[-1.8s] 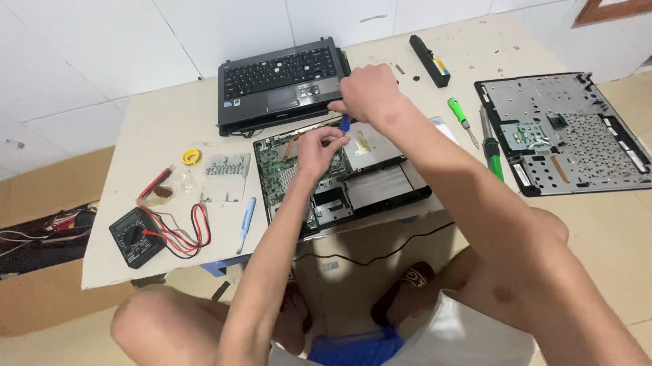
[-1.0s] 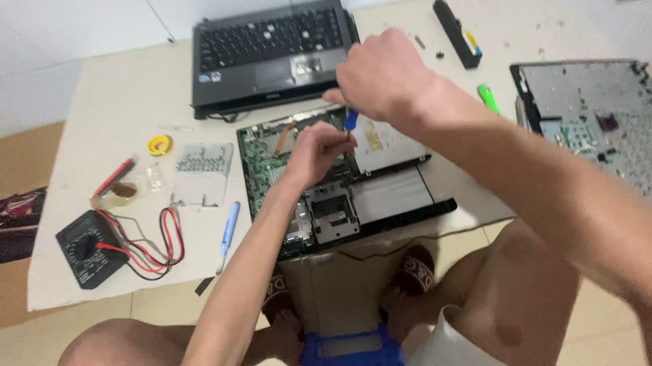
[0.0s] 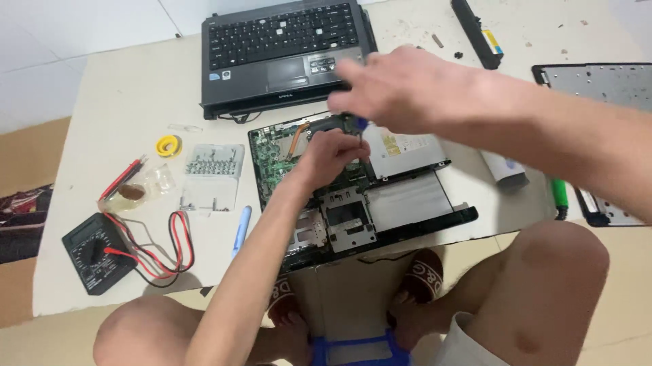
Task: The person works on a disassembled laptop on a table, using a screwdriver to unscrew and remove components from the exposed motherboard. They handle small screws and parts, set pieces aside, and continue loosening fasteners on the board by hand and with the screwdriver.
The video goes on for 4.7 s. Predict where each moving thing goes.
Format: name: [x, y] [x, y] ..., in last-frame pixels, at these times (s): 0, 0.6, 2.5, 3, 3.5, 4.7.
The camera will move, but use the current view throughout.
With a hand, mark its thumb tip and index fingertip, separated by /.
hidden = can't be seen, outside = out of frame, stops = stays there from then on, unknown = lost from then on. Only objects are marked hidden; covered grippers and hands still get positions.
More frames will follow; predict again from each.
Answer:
blue-handled screwdriver: [361, 124] hidden hidden [504, 57] [505, 112] [442, 121]
left hand: [365, 150]/[367, 160] [349, 164]/[345, 132] [175, 201]/[177, 196] [190, 202]/[188, 201] [241, 163]/[262, 169] [281, 164]/[277, 162]
right hand: [369, 109]/[346, 108] [366, 134]/[374, 112] unknown

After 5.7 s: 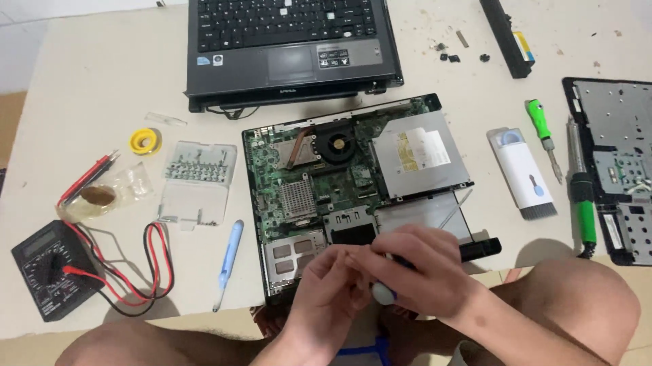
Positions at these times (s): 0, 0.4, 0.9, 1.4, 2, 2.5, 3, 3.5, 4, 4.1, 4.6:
blue-handled screwdriver: [401, 266] [379, 277] [398, 257] [387, 276] [417, 209] [373, 163] [371, 163] [376, 156] [405, 128] [436, 112] [516, 113]
left hand: [346, 254]/[357, 260] [338, 241]/[352, 257] [345, 246]/[362, 257] [340, 244]/[353, 255] [316, 236]/[342, 229] [332, 242]/[362, 271] [327, 240]/[356, 270] [327, 239]/[355, 271] [341, 249]/[358, 268] [347, 251]/[349, 250] [362, 149]/[356, 146]
right hand: [375, 273]/[353, 252] [374, 253]/[349, 248] [358, 255]/[357, 247] [374, 254]/[353, 250] [381, 201]/[379, 192] [357, 166]/[353, 164] [361, 168]/[355, 164] [355, 161]/[355, 158] [384, 137]/[381, 131] [407, 123]/[407, 114] [479, 111]/[482, 114]

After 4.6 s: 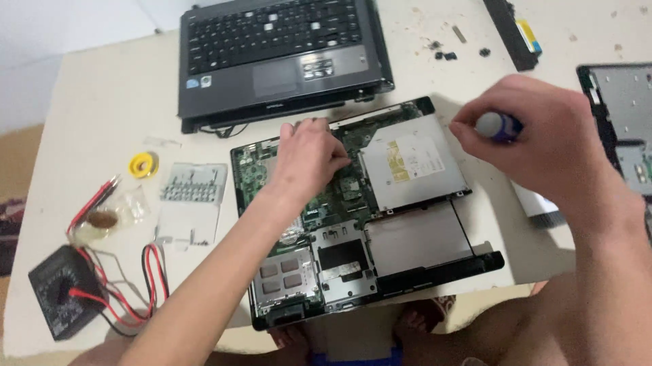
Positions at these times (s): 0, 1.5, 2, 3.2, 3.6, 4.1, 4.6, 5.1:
blue-handled screwdriver: [500, 126] [512, 127] [393, 164] [364, 186] [367, 193] [366, 198] stops
left hand: [347, 165]/[341, 161] [348, 159]/[349, 163] [311, 204]/[342, 191] [323, 207]/[332, 194] [323, 208]/[333, 194] [324, 210]/[332, 196] [329, 217]/[331, 194] [331, 225]/[335, 192]
right hand: [459, 124]/[462, 128] [466, 125]/[475, 128] [372, 171]/[372, 160] [358, 187]/[348, 177] [360, 195]/[347, 180] [362, 201]/[345, 184] [353, 200]/[344, 183] [354, 200]/[343, 179]

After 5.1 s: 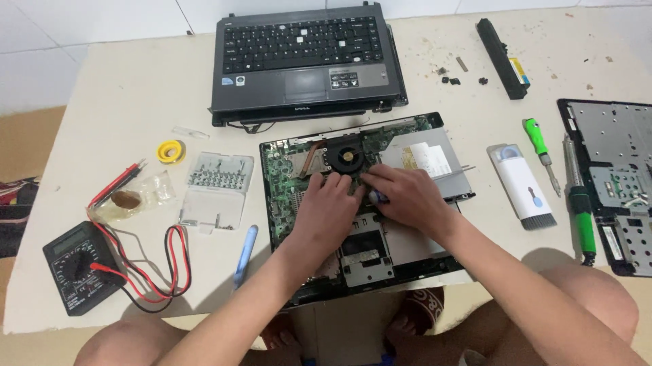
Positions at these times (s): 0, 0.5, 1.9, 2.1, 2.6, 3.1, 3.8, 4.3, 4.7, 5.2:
blue-handled screwdriver: [380, 196] [379, 200] [367, 106] [365, 107] [358, 114] [361, 112] [591, 155] [454, 254] [422, 258] [416, 259]
tiny metal screw: hidden hidden hidden hidden hidden hidden [382, 195] [324, 198] [287, 199] [279, 211]
left hand: [351, 220]/[356, 190] [351, 209]/[358, 190] [342, 207]/[358, 188] [344, 206]/[358, 189] [343, 206]/[358, 188] [341, 208]/[358, 188] [370, 199]/[396, 184] [297, 216]/[325, 216] [264, 212]/[298, 192] [270, 213]/[297, 202]
right hand: [372, 198]/[364, 178] [371, 199]/[364, 181] [348, 103]/[368, 98] [347, 108]/[367, 105] [341, 118]/[360, 94] [342, 113]/[360, 100] outside [490, 258]/[493, 254] [457, 266]/[460, 258] [455, 271]/[459, 262]

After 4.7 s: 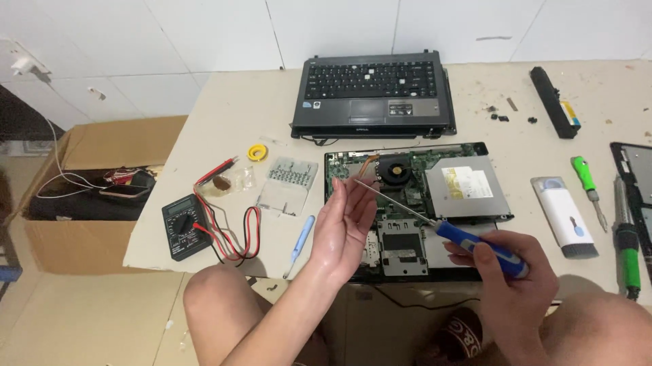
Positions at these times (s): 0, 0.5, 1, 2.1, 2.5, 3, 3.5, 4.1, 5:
blue-handled screwdriver: [452, 234] [447, 234] [451, 239] [419, 256] [415, 260] [411, 261] [412, 264] [434, 257] [429, 108]
tiny metal screw: [351, 178] [344, 186] [348, 187] [340, 179] [331, 183] [328, 186] hidden hidden hidden
left hand: [336, 181]/[359, 175] [338, 184]/[358, 182] [345, 185]/[365, 190] [333, 192]/[339, 169] [326, 188]/[328, 176] [322, 185]/[332, 184] [328, 188]/[334, 185] [363, 201]/[386, 204] [426, 153]/[439, 140]
right hand: [480, 240]/[484, 237] [478, 244]/[484, 240] [481, 254]/[492, 246] [439, 295]/[450, 281] [434, 296]/[446, 285] [430, 298]/[445, 284] [421, 296]/[435, 279] [435, 278]/[458, 257] [427, 151]/[433, 130]

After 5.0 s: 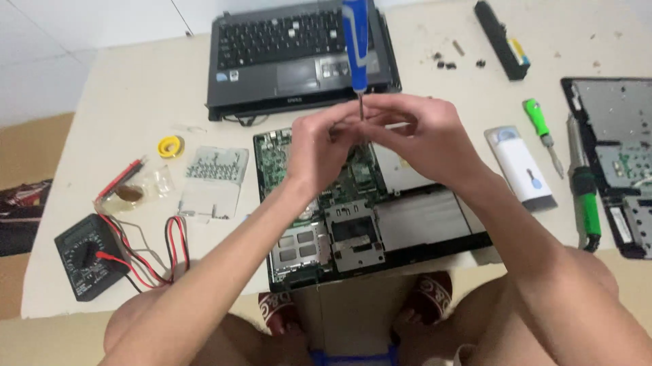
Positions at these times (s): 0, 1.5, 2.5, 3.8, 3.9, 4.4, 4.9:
blue-handled screwdriver: [358, 66] [357, 99] [365, 107] [382, 129] [368, 105] [362, 122] [355, 114]
left hand: [364, 125]/[376, 107] [354, 138]/[359, 130] [356, 143]/[363, 137] [371, 151]/[371, 149] [366, 148]/[362, 147] [369, 144]/[363, 140] [364, 143]/[358, 144]
right hand: [362, 126]/[367, 95] [356, 130]/[355, 130] [353, 136]/[360, 134] [364, 121]/[350, 88] [365, 128]/[353, 100] [334, 89]/[388, 78] [352, 105]/[357, 86]

